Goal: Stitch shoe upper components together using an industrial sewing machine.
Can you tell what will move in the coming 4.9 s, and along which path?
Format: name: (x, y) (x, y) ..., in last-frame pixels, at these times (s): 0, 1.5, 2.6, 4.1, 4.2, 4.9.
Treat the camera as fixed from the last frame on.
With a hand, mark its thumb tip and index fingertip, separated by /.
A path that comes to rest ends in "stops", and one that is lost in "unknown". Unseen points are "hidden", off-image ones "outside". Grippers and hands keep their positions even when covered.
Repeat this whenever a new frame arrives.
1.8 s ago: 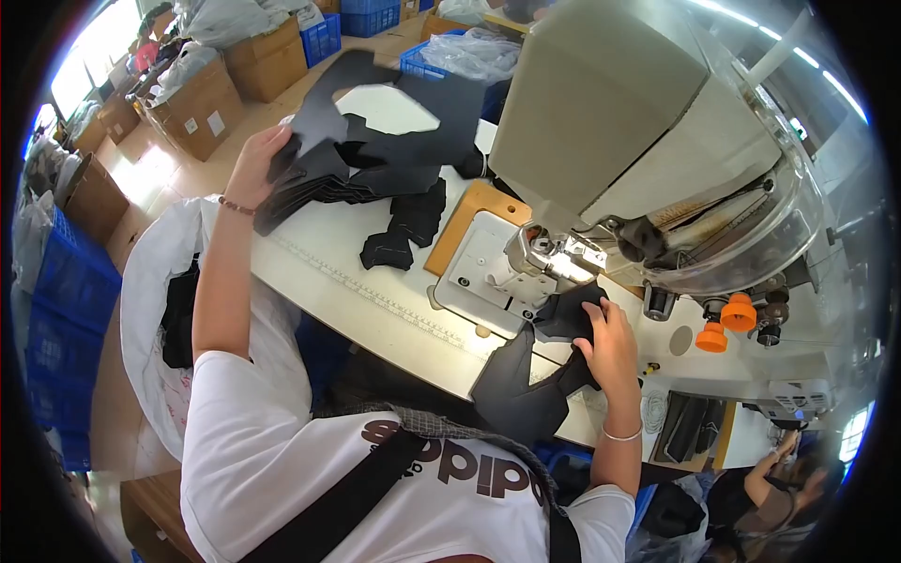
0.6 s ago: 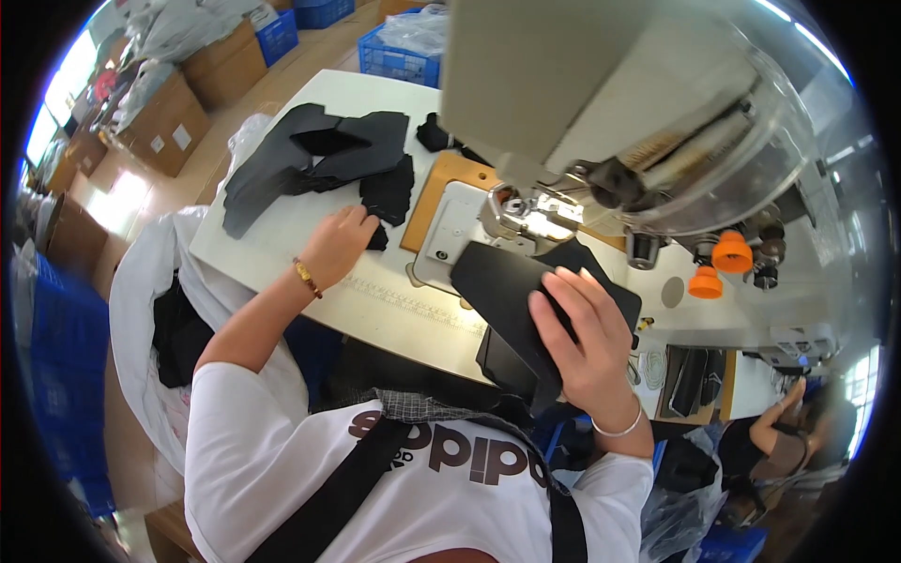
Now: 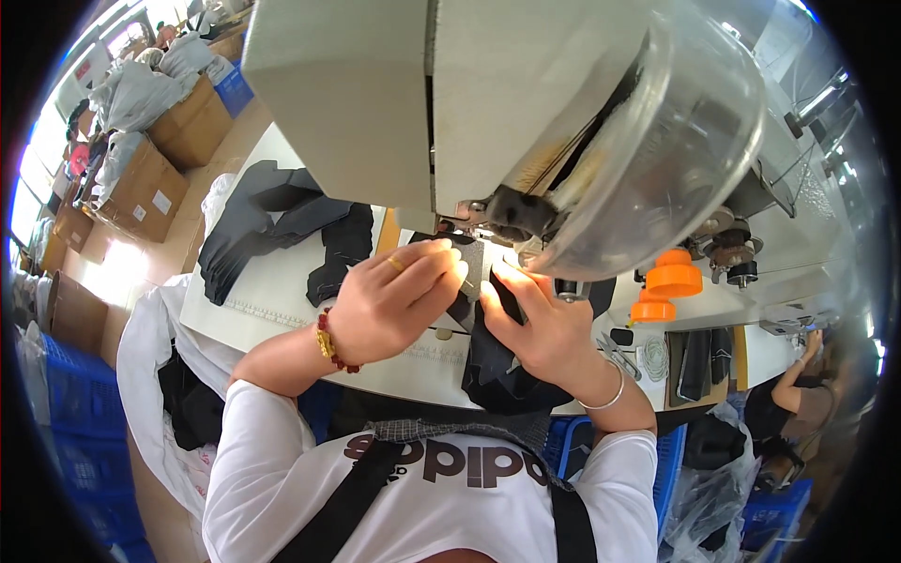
small dark fabric insert: (462, 270) (471, 289) (463, 280) (473, 264) stops
left hand: (436, 291)/(446, 274) (444, 298)/(459, 270) (427, 293)/(456, 260) stops
right hand: (508, 314)/(492, 299) (509, 323)/(495, 301) (522, 295)/(497, 277) (506, 314)/(486, 280) (510, 315)/(490, 281) (517, 305)/(499, 277)

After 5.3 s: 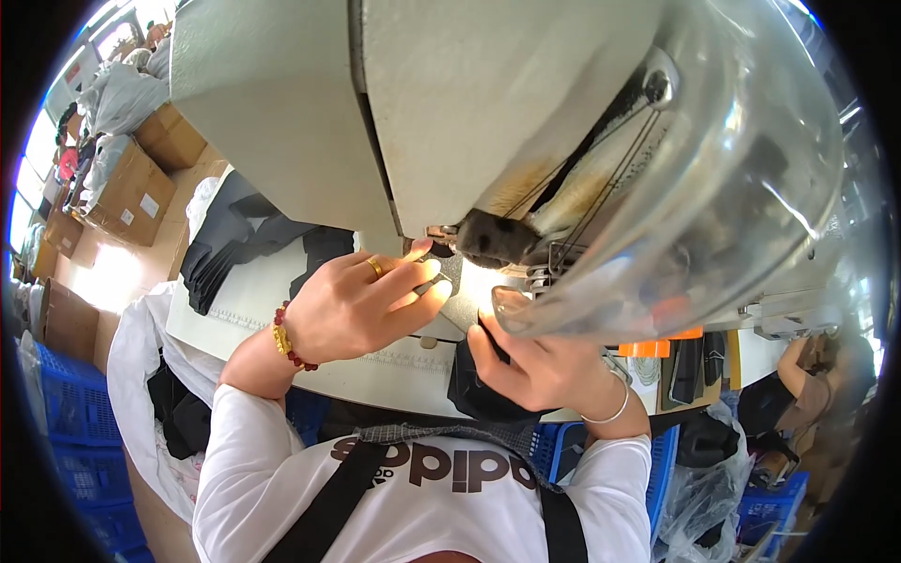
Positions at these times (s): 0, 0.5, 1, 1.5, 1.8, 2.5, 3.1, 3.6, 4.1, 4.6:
black shoe upper panel: (486, 307) (481, 298) (478, 278) (475, 275) (457, 262) (262, 169) (231, 227) stops
black shoe upper panel: hidden hidden hidden hidden hidden (506, 360) (519, 354) (524, 351) (512, 326) (496, 322)
small dark fabric insert: (443, 272) (444, 266) (444, 250) (444, 249) (434, 242) hidden hidden hidden hidden hidden
small dark fabric insert: (308, 291) (308, 291) (308, 291) (308, 291) (308, 291) (308, 291) (308, 291) (320, 288) (344, 264) (443, 282)
left hand: (404, 304)/(425, 294) (408, 292)/(425, 281) (409, 264)/(440, 250) (407, 261)/(438, 249) (407, 205)/(417, 180) (231, 196)/(244, 188) (304, 277)/(300, 268) (323, 286)/(319, 285) (333, 264)/(330, 257) (417, 307)/(424, 296)
right hand: (496, 339)/(484, 339) (495, 338)/(480, 333) (516, 288)/(488, 283) (505, 293)/(480, 293) (502, 306)/(488, 301) (530, 334)/(526, 303) (537, 302)/(540, 258) (548, 311)/(551, 272) (525, 359)/(518, 329) (484, 334)/(464, 317)

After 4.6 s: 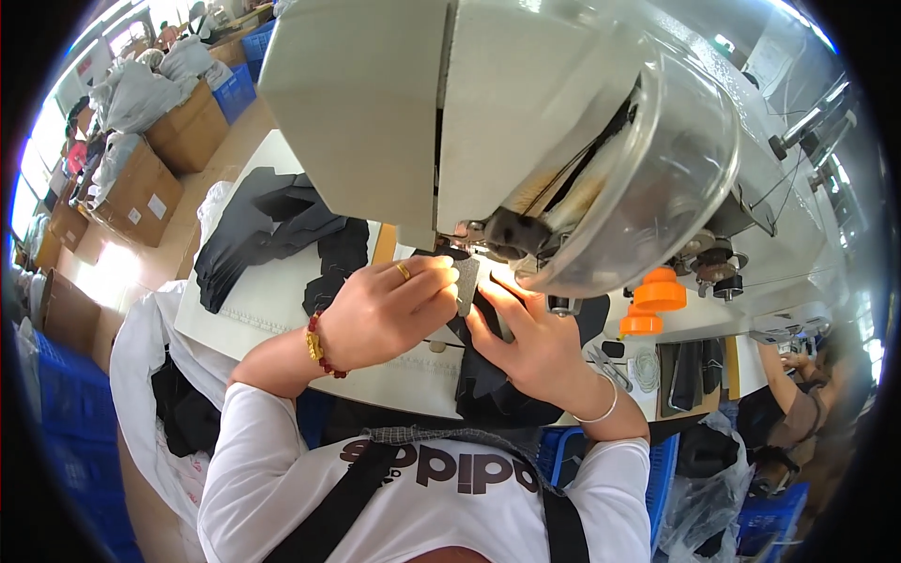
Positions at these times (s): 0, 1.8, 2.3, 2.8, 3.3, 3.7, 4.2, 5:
black shoe upper panel: (504, 324) (500, 333) (497, 333) (494, 333) (496, 334) (498, 331) (497, 319) (489, 300)
small dark fabric insert: (459, 281) (465, 280) (460, 278) (462, 277) (468, 276) (466, 276) (462, 274) (456, 264)
left hand: (432, 307)/(440, 295) (439, 318)/(455, 286) (432, 315)/(451, 283) (427, 309)/(450, 277) (432, 300)/(450, 270) (435, 303)/(453, 272) (426, 305)/(449, 279) (420, 308)/(433, 294)
right hand: (493, 335)/(475, 318) (507, 339)/(489, 322) (501, 331)/(482, 315) (503, 322)/(484, 309) (503, 317)/(486, 302) (506, 324)/(491, 305) (518, 324)/(499, 310) (507, 326)/(496, 332)

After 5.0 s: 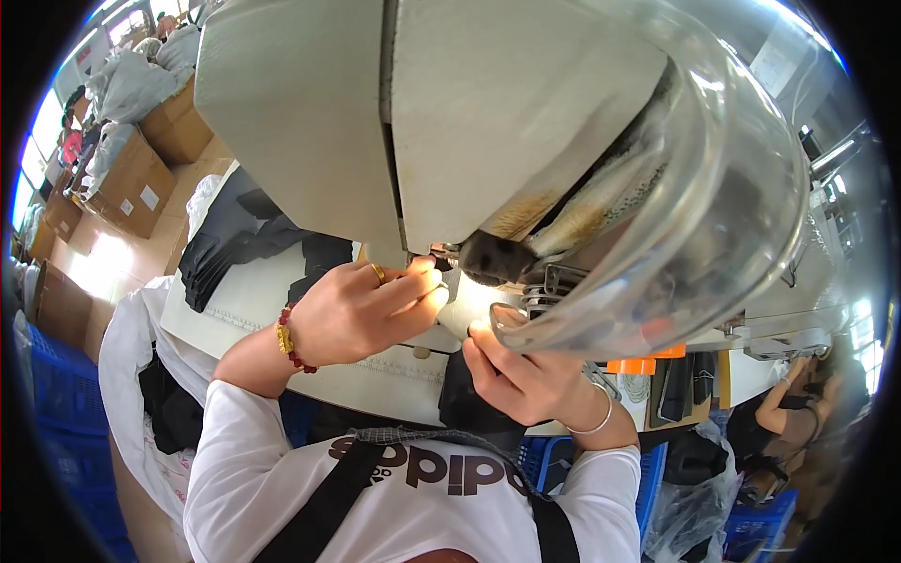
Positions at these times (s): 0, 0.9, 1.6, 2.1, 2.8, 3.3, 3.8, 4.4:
black shoe upper panel: (476, 310) (473, 292) (471, 279) (276, 156) (235, 224) stops
black shoe upper panel: hidden hidden hidden (503, 372) (503, 378) (526, 349) (489, 347) (482, 344)
small dark fabric insert: (441, 274) (442, 274) (440, 256) hidden hidden hidden hidden hidden
small dark fabric insert: (308, 298) (308, 298) (308, 298) (308, 298) (315, 300) (309, 301) (438, 303) (445, 298)
left hand: (402, 318)/(416, 305) (408, 282)/(429, 271) (425, 142)/(430, 141) (224, 183)/(234, 190) (320, 302)/(317, 294) (307, 283)/(312, 280) (409, 316)/(424, 302) (429, 332)/(444, 297)
right hand: (493, 340)/(481, 347) (511, 302)/(484, 301) (498, 334)/(482, 322) (536, 341)/(539, 308) (538, 327)/(534, 288) (519, 384)/(534, 351) (490, 351)/(470, 328) (492, 355)/(474, 332)

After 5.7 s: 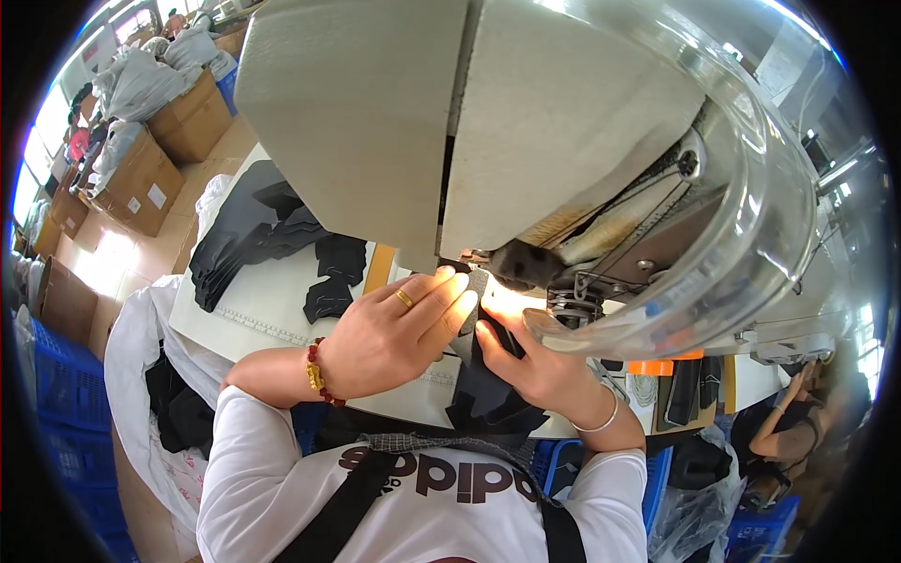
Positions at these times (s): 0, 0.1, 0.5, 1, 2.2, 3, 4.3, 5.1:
black shoe upper panel: (496, 349) (496, 349) (495, 347) (496, 346) (498, 331) (498, 315) (484, 291) (321, 205)
black shoe upper panel: hidden hidden hidden hidden hidden hidden (504, 396) (517, 381)
small dark fabric insert: (467, 298) (468, 298) (462, 293) (462, 291) (465, 287) (453, 281) (440, 266) hidden
left hand: (435, 331)/(457, 303) (433, 331)/(455, 303) (426, 324)/(445, 296) (423, 318)/(445, 288) (426, 314)/(443, 291) (413, 313)/(442, 300) (416, 291)/(440, 274) (404, 140)/(416, 136)
right hand: (501, 353)/(484, 333) (499, 353)/(483, 333) (505, 345)/(486, 323) (502, 339)/(485, 317) (513, 334)/(496, 323) (504, 360)/(494, 366) (502, 338)/(501, 323) (539, 295)/(547, 285)

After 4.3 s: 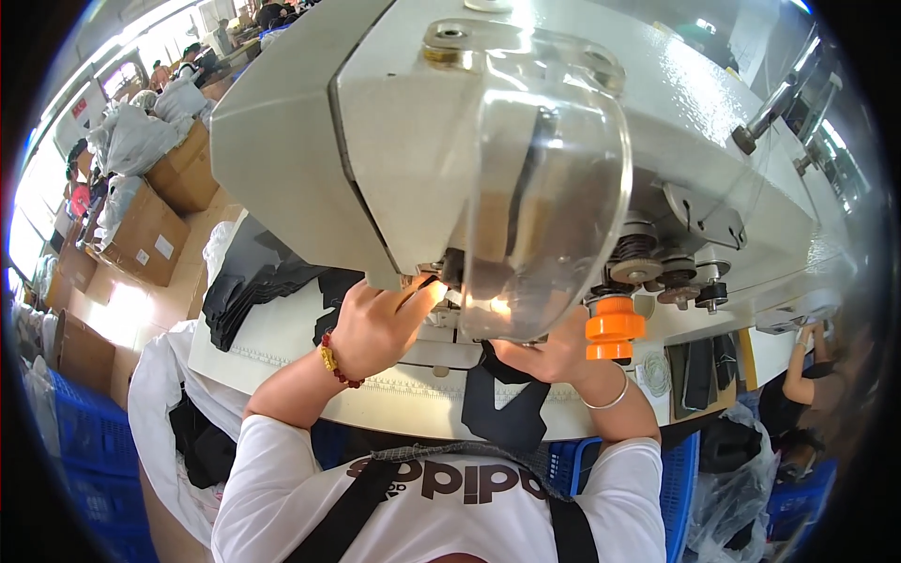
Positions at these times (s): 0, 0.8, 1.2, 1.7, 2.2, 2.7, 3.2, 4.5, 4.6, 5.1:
black shoe upper panel: (465, 303) (310, 239) (277, 224) (246, 269) stops
black shoe upper panel: (504, 401) (517, 386) (525, 374) (532, 368) (532, 361) (497, 352) (498, 355) (491, 357) stops
small dark fabric insert: (331, 331) (331, 331) (331, 331) (331, 331) (339, 330) (435, 322) (451, 313) (447, 318) stops
left hand: (411, 311)/(430, 293) (381, 173)/(392, 167) (217, 226)/(227, 230) (332, 322)/(330, 309) (339, 322)/(340, 317) (416, 328)/(422, 321) (430, 353)/(448, 321) (429, 347)/(450, 310) (426, 347)/(446, 312) (421, 342)/(442, 306)
right hand: (496, 346)/(492, 332) (529, 301)/(534, 290) (540, 332)/(534, 300) (568, 334)/(558, 293) (538, 377)/(536, 349) (496, 355)/(474, 332) (498, 353)/(487, 332) (497, 360)/(481, 338) (494, 360)/(478, 339) (493, 356)/(476, 330)

